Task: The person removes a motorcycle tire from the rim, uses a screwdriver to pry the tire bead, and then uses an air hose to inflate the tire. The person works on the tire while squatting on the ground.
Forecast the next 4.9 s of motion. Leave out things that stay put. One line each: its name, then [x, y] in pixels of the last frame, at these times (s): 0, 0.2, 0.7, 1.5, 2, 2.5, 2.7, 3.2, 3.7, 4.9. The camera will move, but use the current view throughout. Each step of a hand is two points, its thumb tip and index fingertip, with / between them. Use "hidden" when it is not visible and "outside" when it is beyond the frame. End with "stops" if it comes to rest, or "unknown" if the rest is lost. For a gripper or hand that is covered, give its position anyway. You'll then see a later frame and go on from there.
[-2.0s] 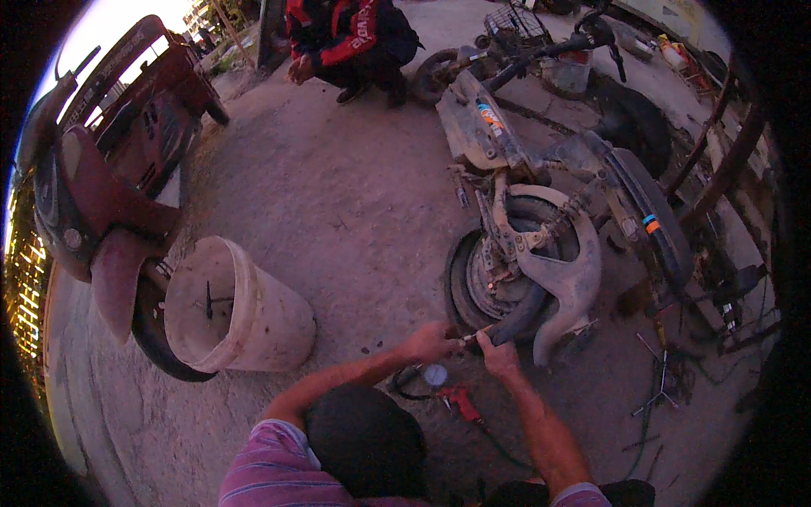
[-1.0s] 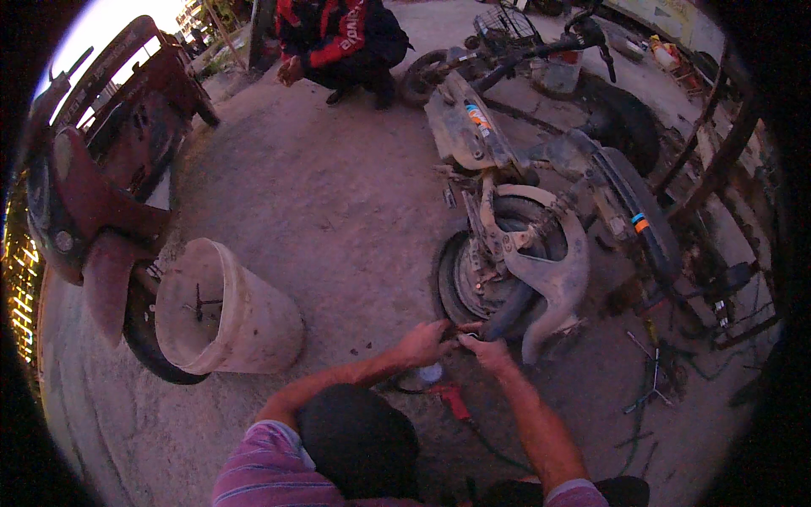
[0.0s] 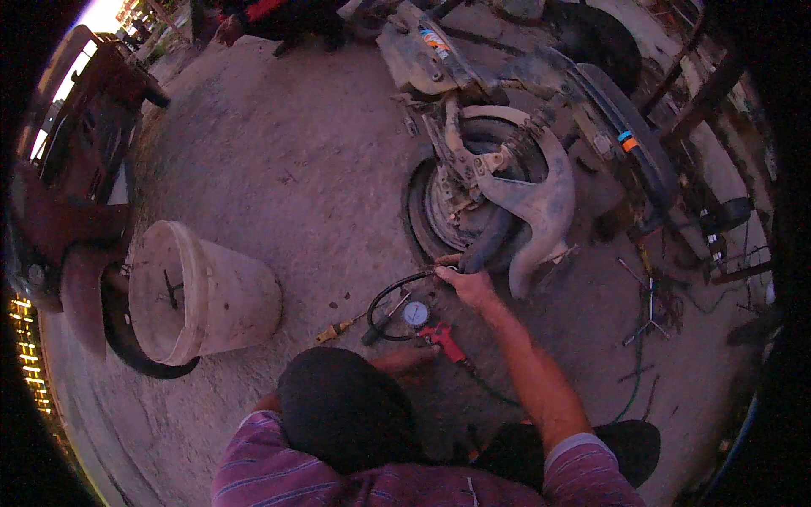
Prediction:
black rubber inner tube: [475, 259] [475, 257] [477, 252] [466, 268] [451, 274] [451, 279] [450, 280] [450, 291] [441, 305] [431, 295]
red tire inflator with gauge and hose: [426, 330] [427, 329] [398, 330] [393, 334] [399, 337] [400, 339] [401, 339] [403, 341] [408, 346] [398, 351]
left hand: [438, 351]/[434, 360] [443, 352]/[433, 347] [400, 356]/[407, 345] [397, 356]/[403, 354] [411, 353]/[413, 348] [409, 358]/[410, 351] [411, 359]/[411, 352] [416, 356]/[416, 352] [419, 363]/[421, 357] [391, 251]/[390, 255]
right hand: [439, 271]/[440, 263] [438, 269]/[439, 263] [447, 255]/[444, 251] [461, 244]/[458, 241] [459, 248]/[454, 246] [462, 250]/[459, 253] [465, 250]/[463, 256] [480, 255]/[474, 259] [494, 257]/[473, 269] [483, 251]/[456, 250]

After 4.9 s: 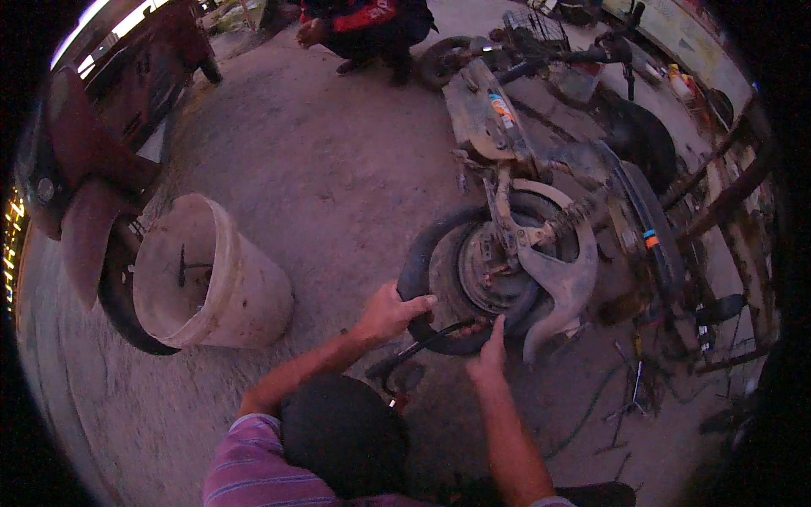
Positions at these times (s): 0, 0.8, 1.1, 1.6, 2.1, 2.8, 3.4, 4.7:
black rubber inner tube: [451, 345] [440, 354] [441, 351] [447, 340] [451, 333] [450, 342] [444, 332] [455, 318]
left hand: [430, 296]/[424, 300] [424, 323]/[422, 332] [414, 316]/[414, 325] [404, 307]/[401, 308] [425, 324]/[428, 306] [419, 307]/[418, 297] [429, 325]/[431, 301] [445, 336]/[452, 311]
right hand: [504, 314]/[479, 309] [503, 289]/[467, 285] [493, 297]/[466, 295] [477, 320]/[479, 329] [468, 322]/[465, 323] [462, 327]/[463, 325] [459, 332]/[460, 322] [458, 310]/[456, 312]

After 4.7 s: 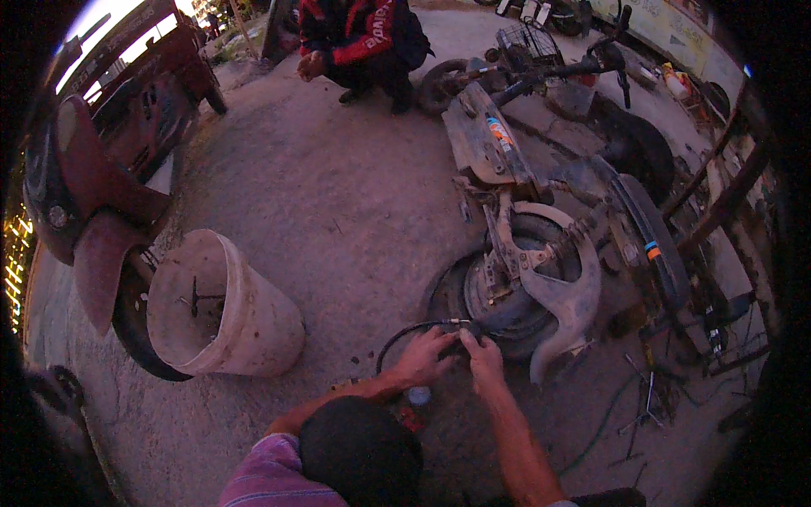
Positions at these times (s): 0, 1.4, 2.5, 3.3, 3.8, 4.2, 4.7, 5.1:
left hand: [452, 360]/[458, 335] [445, 357]/[457, 321] [448, 368]/[457, 332] [454, 309]/[446, 286] [446, 326]/[444, 315] [444, 302]/[456, 278] [442, 316]/[458, 284] [447, 311]/[461, 276]
right hand: [464, 334]/[462, 336] [474, 317]/[466, 322] [467, 326]/[466, 331] [467, 343]/[473, 343] [455, 392]/[461, 385] [503, 444]/[501, 429] [525, 441]/[526, 431] [524, 430]/[527, 421]

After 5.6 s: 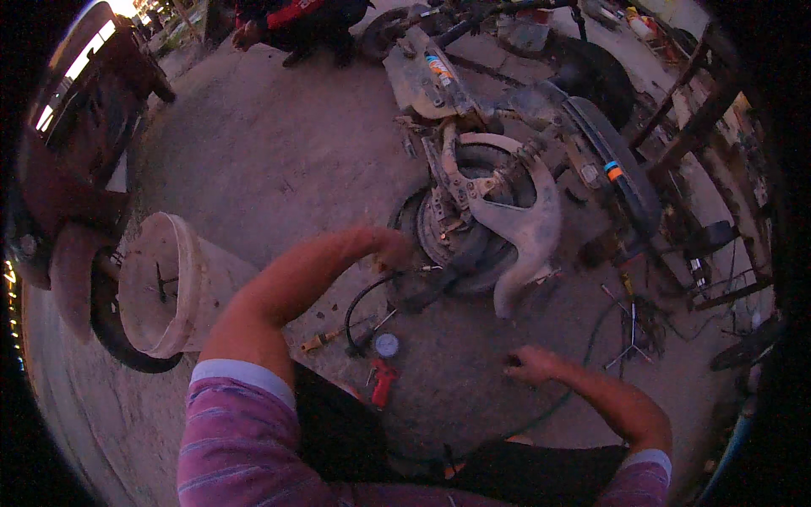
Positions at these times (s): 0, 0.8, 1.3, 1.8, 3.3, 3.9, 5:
left hand: [391, 273]/[390, 263] [380, 281]/[379, 275] [386, 283]/[380, 272] [384, 282]/[382, 274] [393, 283]/[392, 269] [411, 263]/[412, 234] [402, 256]/[412, 220]

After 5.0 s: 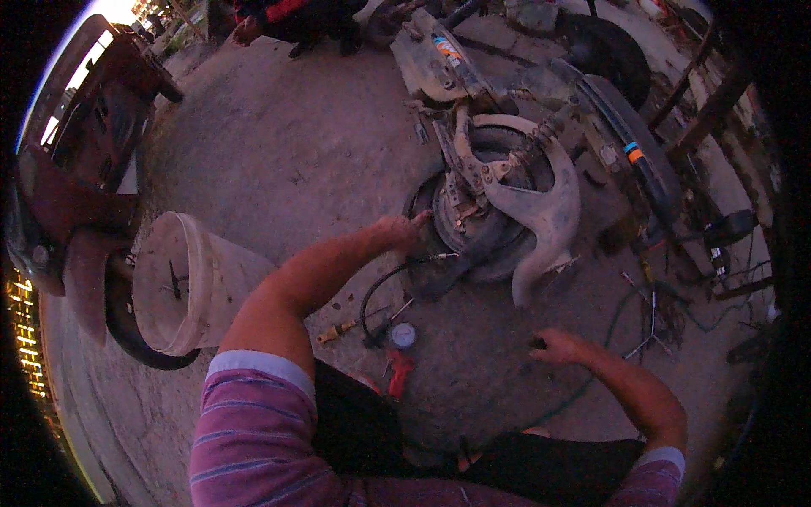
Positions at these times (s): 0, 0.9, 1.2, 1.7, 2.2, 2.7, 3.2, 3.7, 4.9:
black rubber inner tube: [438, 284] [439, 284] [439, 284] [439, 285] [438, 286] [440, 288] [450, 292] [464, 298] [473, 320]
red tire inflator with gauge and hose: [399, 352] [399, 352] [399, 352] [399, 352] [399, 352] [400, 353] [402, 352] [399, 356] [382, 360]
left hand: [417, 244]/[427, 207] [416, 247]/[421, 215] [416, 246]/[425, 216] [414, 249]/[423, 220] [416, 249]/[424, 224] [441, 257]/[442, 250] [456, 271]/[455, 267] [470, 284]/[455, 284] [386, 269]/[376, 261]
right hand: [529, 355]/[534, 344] [533, 353]/[535, 341] [532, 355]/[534, 345] [532, 353]/[531, 344] [532, 353]/[534, 344] [529, 355]/[532, 345] [527, 356]/[528, 345] [515, 355]/[517, 346] [494, 298]/[488, 303]

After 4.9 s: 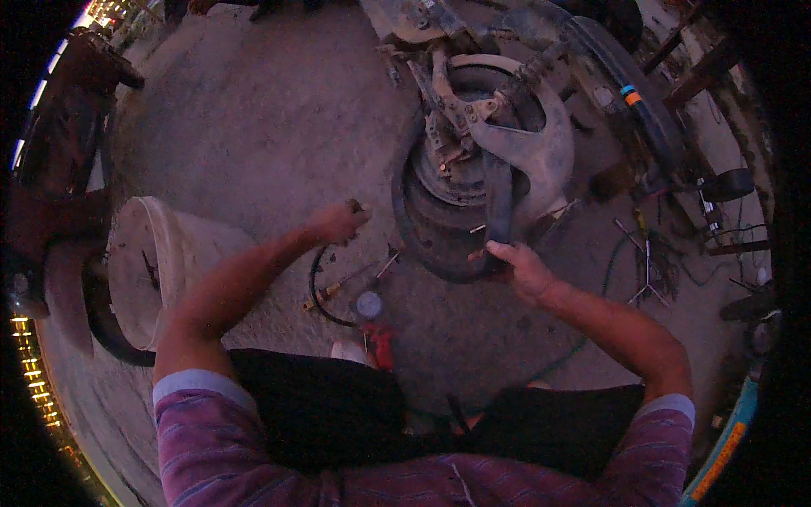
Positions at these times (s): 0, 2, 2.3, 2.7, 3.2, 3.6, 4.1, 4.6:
black rubber inner tube: [466, 271] [442, 248] [441, 245] [444, 243] [443, 247] [441, 248] [438, 234] [427, 237]
left hand: [368, 224]/[356, 217] [418, 242]/[421, 202] [411, 237]/[420, 200] [396, 204]/[397, 183] [399, 203]/[410, 170] [384, 185]/[372, 174] [374, 154]/[367, 145] [350, 131]/[356, 140]
right hand: [488, 246]/[481, 253] [466, 246]/[462, 254] [479, 223]/[468, 220] [484, 220]/[477, 217] [488, 221]/[479, 220] [488, 225]/[480, 224] [487, 222]/[478, 220] [485, 222]/[474, 225]

